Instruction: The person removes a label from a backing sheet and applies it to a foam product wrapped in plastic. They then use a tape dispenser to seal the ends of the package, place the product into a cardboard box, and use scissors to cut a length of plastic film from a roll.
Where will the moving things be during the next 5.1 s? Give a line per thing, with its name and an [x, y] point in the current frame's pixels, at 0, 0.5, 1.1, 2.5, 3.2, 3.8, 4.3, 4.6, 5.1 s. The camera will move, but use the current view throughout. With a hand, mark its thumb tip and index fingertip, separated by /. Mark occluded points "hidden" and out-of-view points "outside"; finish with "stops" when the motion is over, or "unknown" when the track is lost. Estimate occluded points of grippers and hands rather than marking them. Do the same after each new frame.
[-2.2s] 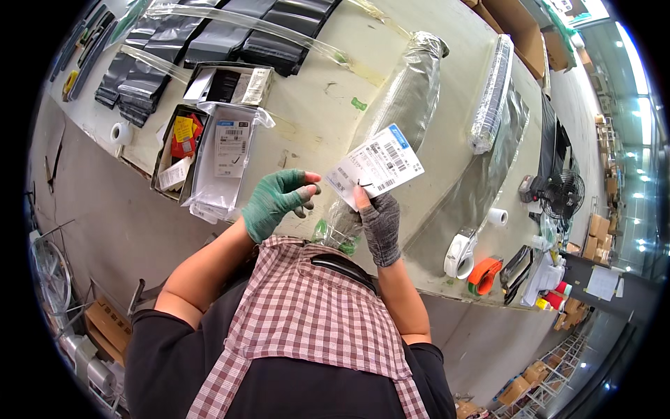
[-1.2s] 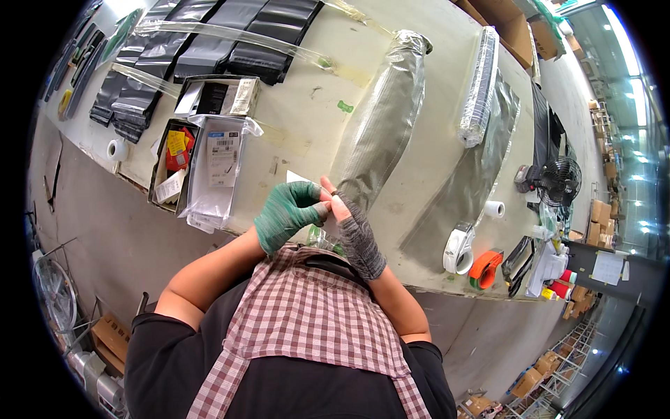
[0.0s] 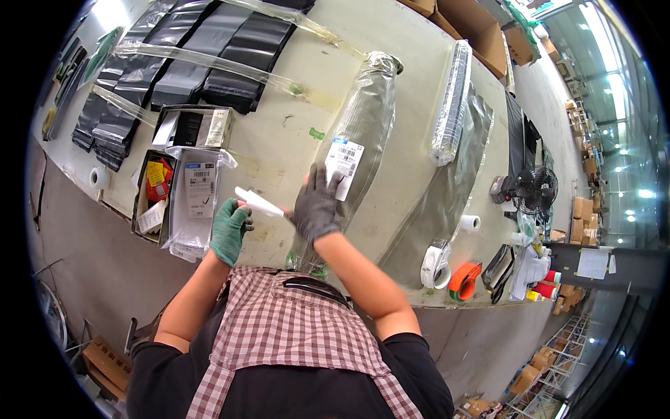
white label backing sheet: [260, 203] [300, 218] hidden hidden hidden hidden hidden hidden hidden
sealed long grey-green package: [352, 155] [352, 155] [376, 188] outside hidden hidden hidden hidden hidden
long grey strips wrapped in clear plastic: [451, 102] [451, 102] [451, 102] [451, 102] [403, 128] [397, 131] [397, 131] [395, 136] [384, 242]
long grey-green woven plastic sleeve: [444, 196] [444, 196] [444, 196] [444, 196] [444, 196] [436, 190] [408, 120] [352, 89] [334, 120]
white tape dispenser: [435, 265] [435, 265] [435, 265] [435, 265] [435, 265] [456, 264] [462, 270] stops
left hand: [247, 206]/[244, 206] [295, 238]/[295, 231] [330, 234]/[325, 244] [392, 80]/[401, 88] [365, 259]/[379, 249] [437, 176]/[424, 158] [420, 71]/[420, 62] [324, 92]/[317, 59] [299, 187]/[318, 153]
right hand: [289, 208]/[312, 175] [338, 263]/[347, 235] [339, 281]/[357, 266] [461, 29]/[488, 28] [390, 183]/[421, 167] [446, 266]/[465, 271] [417, 219]/[433, 212] [384, 174]/[420, 164] [361, 306]/[391, 294]

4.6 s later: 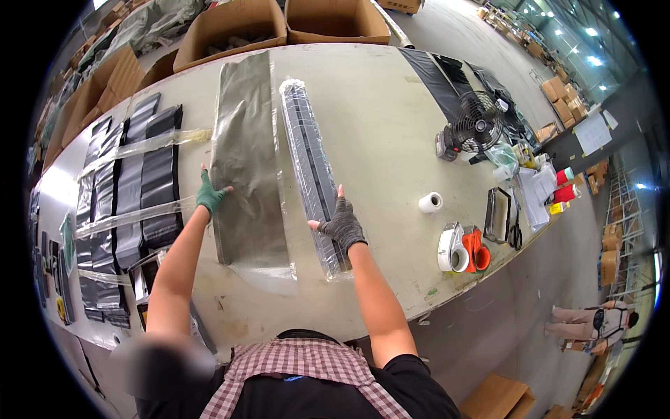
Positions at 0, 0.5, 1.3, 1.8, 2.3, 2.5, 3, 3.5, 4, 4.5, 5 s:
long grey strips wrapped in clear plastic: [313, 176] [359, 274] [366, 348] [360, 359] [345, 355] [353, 363] [364, 365] [358, 344] [307, 271] [313, 263] [313, 263]
long grey-green woven plastic sleeve: [248, 168] [246, 201] [281, 167] [274, 153] [279, 156] [298, 164] [294, 184] [305, 179] [264, 114] [271, 122] [296, 174]
left hand: [229, 186]/[208, 163] [262, 271]/[257, 236] [254, 259]/[261, 252] [262, 243]/[254, 240] [265, 228]/[272, 220] [292, 250]/[303, 246] [311, 281]/[312, 279] [302, 276]/[296, 257] [273, 184]/[283, 185] [273, 194]/[261, 183] [288, 275]/[287, 276]
right hand: [313, 222]/[343, 188] [365, 344]/[393, 316] [401, 358]/[361, 356] [377, 384]/[362, 372] [364, 395]/[368, 366] [371, 396]/[369, 370] [380, 384]/[365, 376] [378, 360]/[356, 358] [327, 247]/[332, 260] [307, 171]/[327, 167] [338, 251]/[339, 252]

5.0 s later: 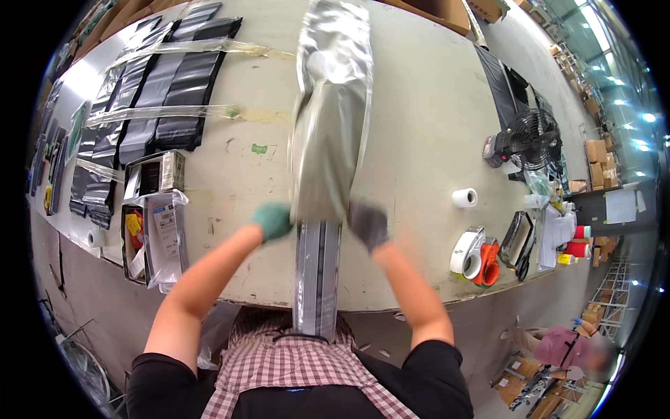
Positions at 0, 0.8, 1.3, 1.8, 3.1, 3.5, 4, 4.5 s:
long grey-green woven plastic sleeve: [331, 115] [349, 147] [356, 152] [347, 152] [344, 152] stops
small white packet: hidden hidden [151, 253] [151, 254] [147, 259] [191, 295] [266, 285] [291, 289]
left hand: [289, 219]/[287, 219] [298, 277]/[297, 273] [146, 257]/[146, 255] [151, 263]/[150, 260] [147, 272]/[142, 263] [184, 291]/[177, 290] [146, 207]/[142, 200] unknown
right hand: [351, 208]/[351, 211] [360, 264]/[359, 258] [340, 292]/[346, 295] [306, 297]/[311, 297] [289, 297]/[296, 295] [219, 303]/[215, 276] [270, 288]/[269, 286] [289, 297]/[286, 285]

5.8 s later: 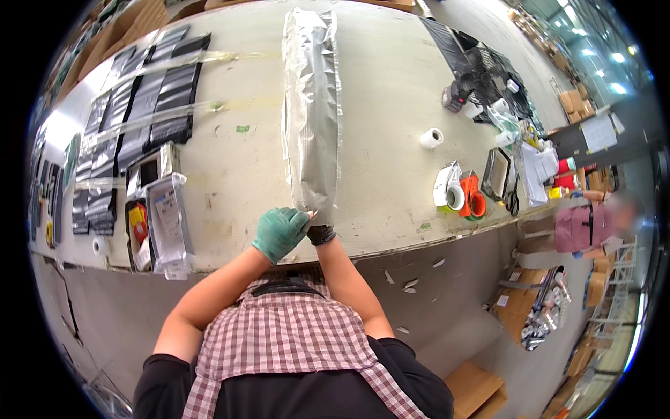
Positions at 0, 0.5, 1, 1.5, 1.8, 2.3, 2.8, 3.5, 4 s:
long grey-green woven plastic sleeve: [312, 110] [307, 119] [307, 120] [313, 127] [314, 124] [350, 168] [365, 186] [359, 186] [369, 190]
white tape dispenser: [448, 189] [448, 189] [448, 189] [448, 189] [448, 189] [446, 183] [423, 288] [375, 274] [366, 289]
left hand: [308, 219]/[309, 214] [290, 206]/[308, 202] [291, 212]/[304, 207] [282, 204]/[286, 204] [291, 204]/[300, 177] [386, 276]/[411, 262] [383, 271]/[411, 262] [398, 253]/[401, 252] [382, 264]/[422, 269]
right hand: [300, 202]/[306, 190] [346, 197]/[331, 189] [334, 202]/[326, 197] [352, 196]/[346, 204] [334, 189]/[337, 201] [432, 192]/[440, 196] [414, 312]/[415, 293] [353, 287]/[364, 280] [373, 302]/[353, 279]

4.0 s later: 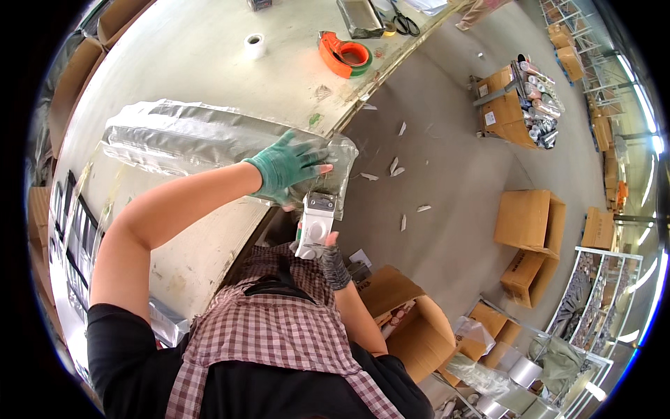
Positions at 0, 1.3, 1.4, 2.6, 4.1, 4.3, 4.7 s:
long grey-green woven plastic sleeve: [225, 147] [230, 164] [220, 153] [237, 150] [203, 191] [195, 185] [184, 155]
white tape dispenser: [316, 225] [357, 162] [359, 199] [295, 82] stops
left hand: [303, 193]/[341, 166] [305, 229]/[323, 189] [313, 198]/[321, 153] [144, 135]/[137, 129] [231, 274]/[220, 258] [250, 264]/[257, 248] [232, 214]/[234, 194]
right hand: [331, 233]/[301, 225] [414, 169]/[357, 162] [420, 231]/[357, 190] [379, 151]/[361, 155] [304, 214]/[295, 203] [293, 224]/[283, 227] [255, 168]/[269, 164]

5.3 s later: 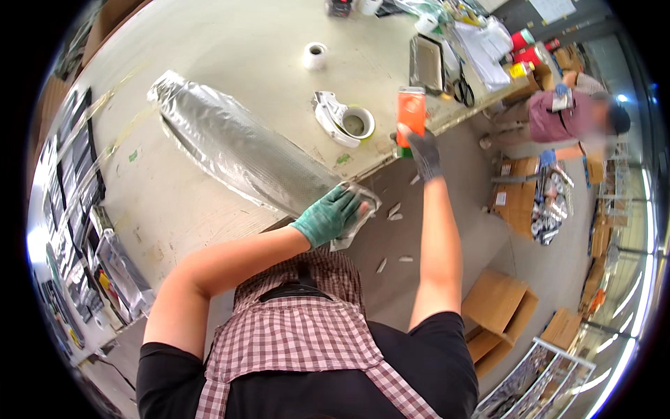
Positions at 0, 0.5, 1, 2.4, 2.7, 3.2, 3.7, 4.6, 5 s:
long grey-green woven plastic sleeve: [256, 157] [287, 189] [286, 187] [286, 187] [286, 187] [284, 180] [273, 176] [272, 175] [279, 151]
orange tape dispenser: [410, 117] [333, 232] [285, 264] [375, 227] [346, 237] [331, 232] [310, 249] [366, 225] [340, 273]
left hand: [349, 220]/[364, 201] [369, 203]/[356, 196] [335, 137]/[334, 133] [367, 226]/[383, 206] [393, 187]/[400, 175] [370, 195]/[368, 184] [344, 186]/[384, 162] [307, 239]/[339, 209] [335, 201]/[356, 170]
right hand: [403, 125]/[400, 127] [305, 258]/[310, 249] [286, 266]/[277, 265] [349, 235]/[352, 229] [325, 253]/[325, 246] [308, 245]/[308, 242] [306, 258]/[300, 250] [354, 238]/[332, 226] [353, 287]/[338, 271]

